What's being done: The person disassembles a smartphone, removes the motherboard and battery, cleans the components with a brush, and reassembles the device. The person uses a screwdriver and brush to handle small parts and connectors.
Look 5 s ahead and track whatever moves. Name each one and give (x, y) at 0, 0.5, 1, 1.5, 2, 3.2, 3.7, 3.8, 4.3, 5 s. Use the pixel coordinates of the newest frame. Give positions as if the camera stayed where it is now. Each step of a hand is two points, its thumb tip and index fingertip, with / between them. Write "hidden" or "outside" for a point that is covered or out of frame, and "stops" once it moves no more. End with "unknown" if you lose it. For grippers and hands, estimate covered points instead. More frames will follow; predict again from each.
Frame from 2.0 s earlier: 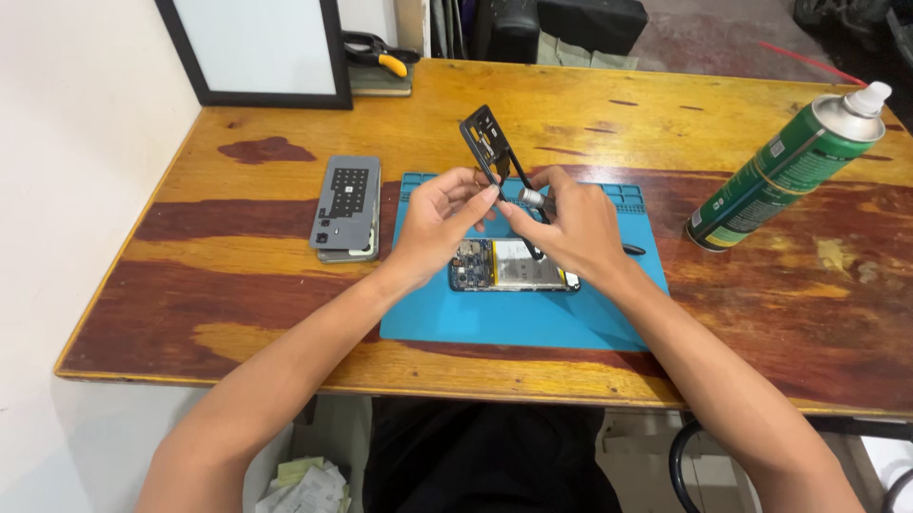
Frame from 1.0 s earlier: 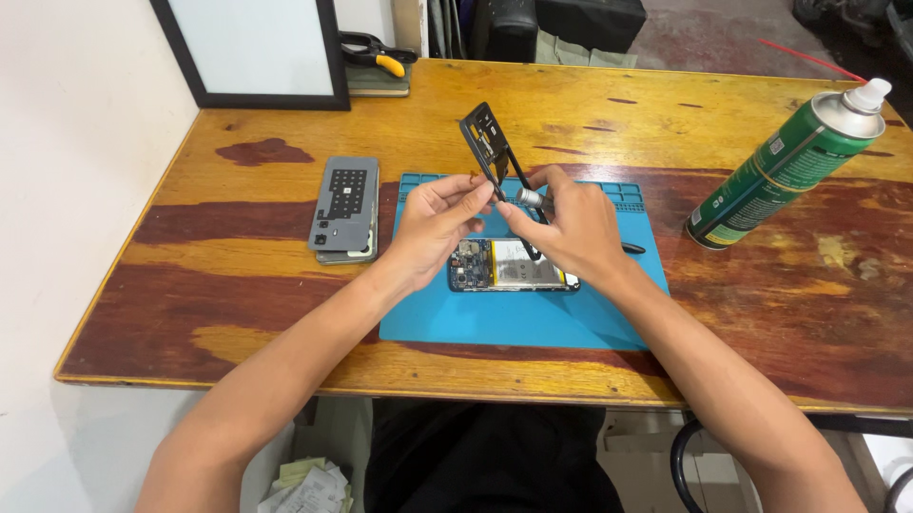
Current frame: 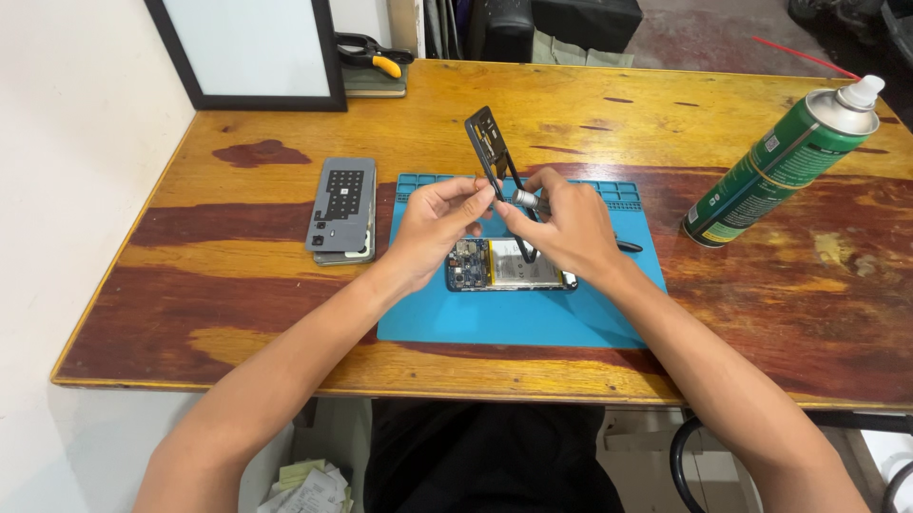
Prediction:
black phone midframe: (502, 174) (497, 179) (498, 180) (504, 175) (569, 185) (558, 191) stops
silver precision screwdriver: (529, 200) (525, 200) (527, 200) (531, 197) (602, 181) (579, 194) stops
left hand: (483, 195)/(495, 191) (478, 187)/(489, 189) (480, 188)/(490, 196) (465, 168)/(484, 180) (459, 214)/(454, 203) (476, 262)/(465, 227) (474, 260)/(471, 238) (476, 260)/(473, 238) (465, 309)/(472, 255) (461, 299)/(479, 239)
right hand: (499, 211)/(531, 195) (501, 215)/(527, 197) (499, 216)/(528, 198) (506, 207)/(533, 191) (568, 216)/(613, 180) (579, 203)/(574, 187) (603, 223)/(600, 215) (603, 225)/(602, 216) (604, 214)/(610, 204) (546, 226)/(531, 212)

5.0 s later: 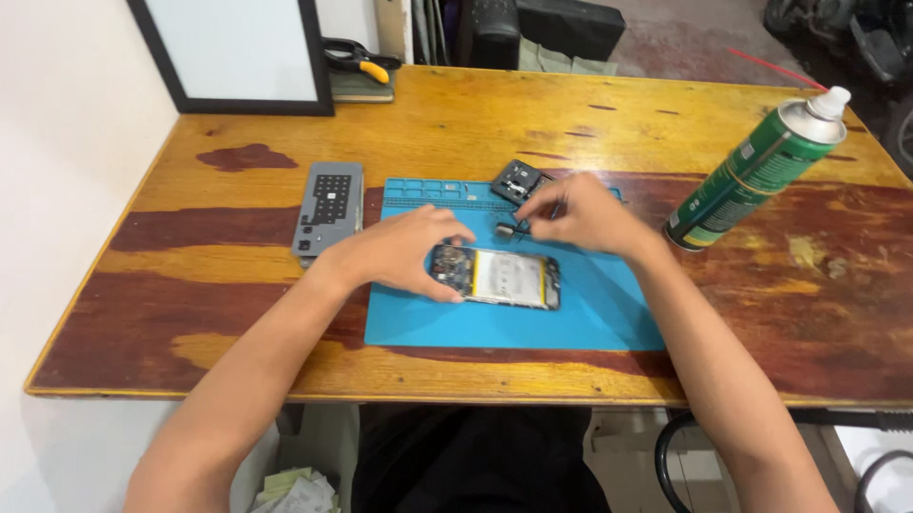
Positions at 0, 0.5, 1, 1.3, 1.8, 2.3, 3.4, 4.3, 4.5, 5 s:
left hand: (452, 303)/(469, 243) (457, 308)/(468, 257) (468, 309)/(474, 257) (477, 304)/(474, 257) (468, 306)/(460, 259) (458, 321)/(463, 258) stops
right hand: (535, 231)/(520, 217) (573, 213)/(572, 204) (569, 210)/(571, 202) (551, 210)/(558, 205) (493, 256)/(478, 249) (485, 271)/(470, 266) (488, 275)/(479, 273) (486, 273)/(483, 274) (488, 274)/(482, 274) (487, 277)/(474, 270)

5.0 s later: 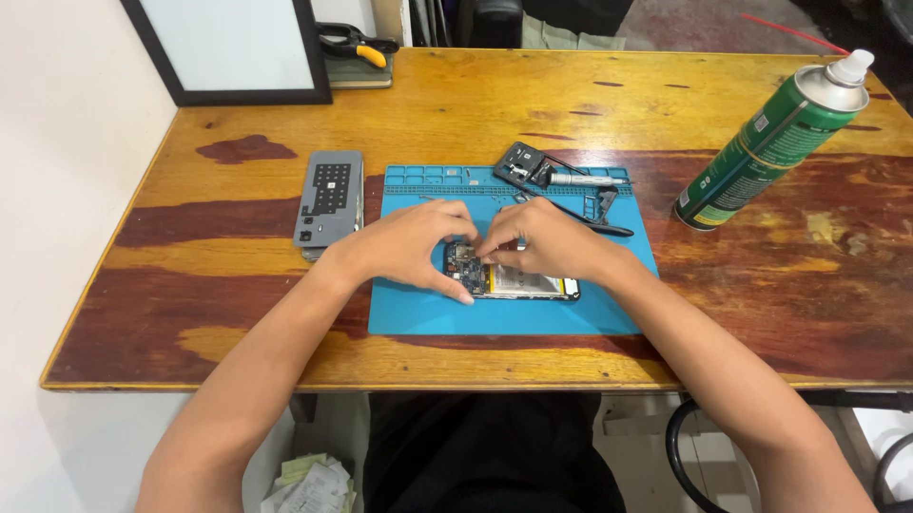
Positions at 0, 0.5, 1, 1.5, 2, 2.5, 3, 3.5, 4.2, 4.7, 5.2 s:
left hand: (466, 305)/(473, 247) (477, 268)/(472, 255) (474, 248)/(471, 238) (461, 271)/(465, 240) (456, 303)/(467, 242) (455, 304)/(475, 252) (453, 305)/(469, 253) (451, 306)/(473, 256) (450, 307)/(469, 265) (451, 307)/(470, 265) (451, 307)/(467, 250)
right hand: (490, 265)/(477, 258) (496, 258)/(474, 253) (481, 237)/(471, 227) (499, 238)/(479, 231) (491, 236)/(489, 237) (492, 239)/(491, 245) (490, 229)/(491, 237) (489, 250)/(486, 254) (486, 256)/(488, 262) (492, 231)/(493, 235) (491, 234)/(491, 237)

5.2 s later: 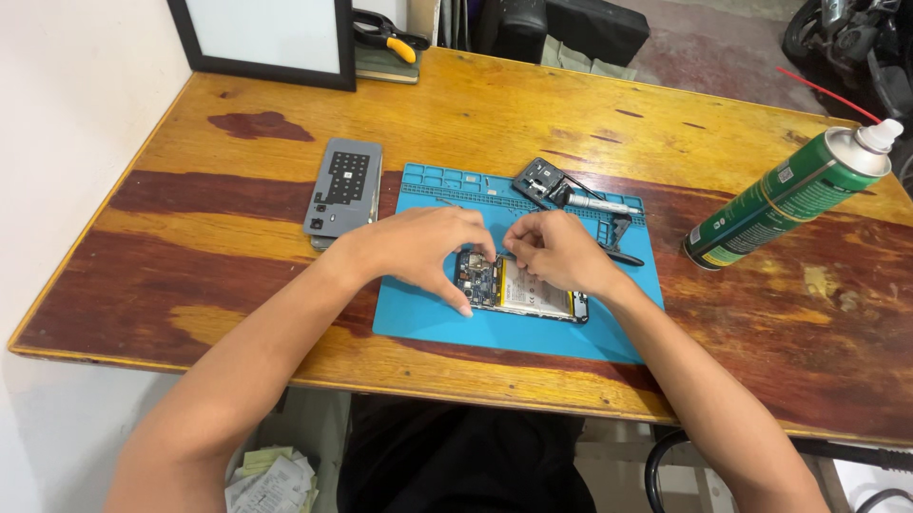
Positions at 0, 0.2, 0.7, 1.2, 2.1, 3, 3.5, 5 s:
right hand: (510, 248)/(508, 250) (510, 247)/(508, 248) (507, 248)/(507, 251) (507, 246)/(502, 251) (507, 249)/(501, 252) (506, 239)/(506, 240) (496, 256)/(494, 251) (517, 286)/(497, 264)

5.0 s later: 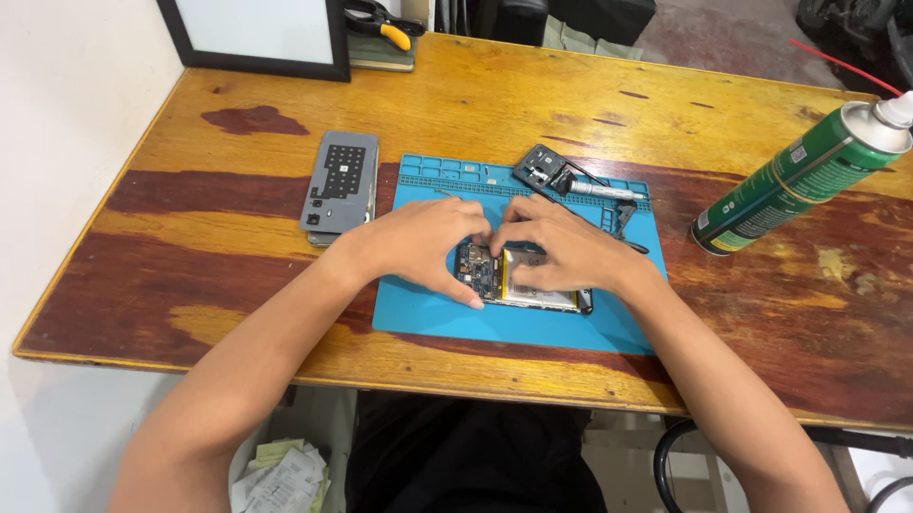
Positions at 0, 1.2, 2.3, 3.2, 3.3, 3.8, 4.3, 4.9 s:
left hand: (473, 309)/(480, 245) (476, 310)/(470, 247) (457, 301)/(463, 246) (474, 286)/(450, 242) (473, 287)/(450, 243) (469, 296)/(455, 240) (451, 310)/(465, 240) (453, 310)/(464, 243)
right hand: (519, 277)/(498, 255) (512, 281)/(506, 257) (509, 261)/(507, 246) (492, 256)/(487, 249) (490, 258)/(487, 250) (509, 243)/(507, 233) (499, 309)/(495, 250) (498, 303)/(486, 258)

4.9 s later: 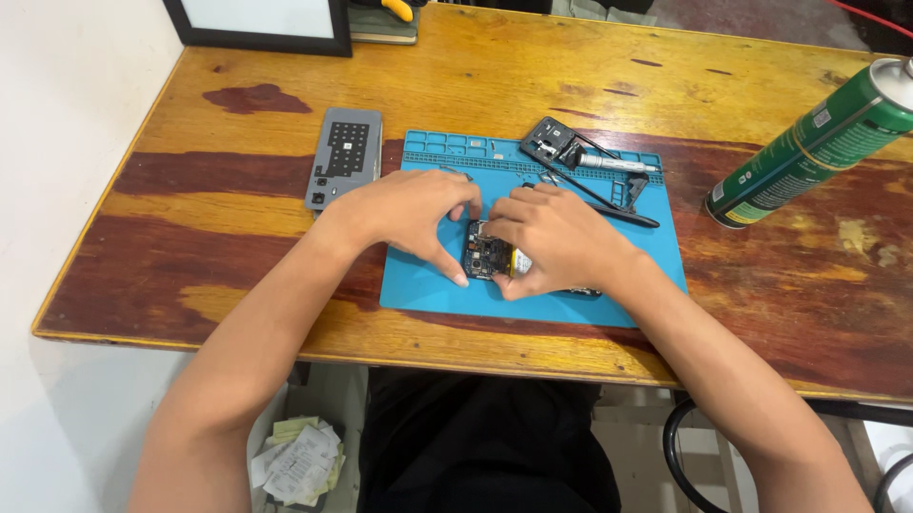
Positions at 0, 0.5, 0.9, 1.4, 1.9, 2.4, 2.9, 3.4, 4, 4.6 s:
left hand: (457, 288)/(467, 219) (479, 291)/(491, 217) (484, 286)/(491, 220) (484, 285)/(493, 220) (483, 287)/(491, 221) (481, 284)/(485, 221) (474, 282)/(470, 217) (476, 285)/(461, 214) (474, 288)/(467, 216) (480, 289)/(469, 213)
right hand: (502, 280)/(489, 235) (535, 268)/(522, 251) (523, 270)/(501, 262) (539, 257)/(509, 246) (537, 250)/(501, 235) (518, 251)/(511, 230) (493, 237)/(485, 221) (484, 230)/(490, 223) (491, 228)/(490, 218) (489, 223)/(486, 219)

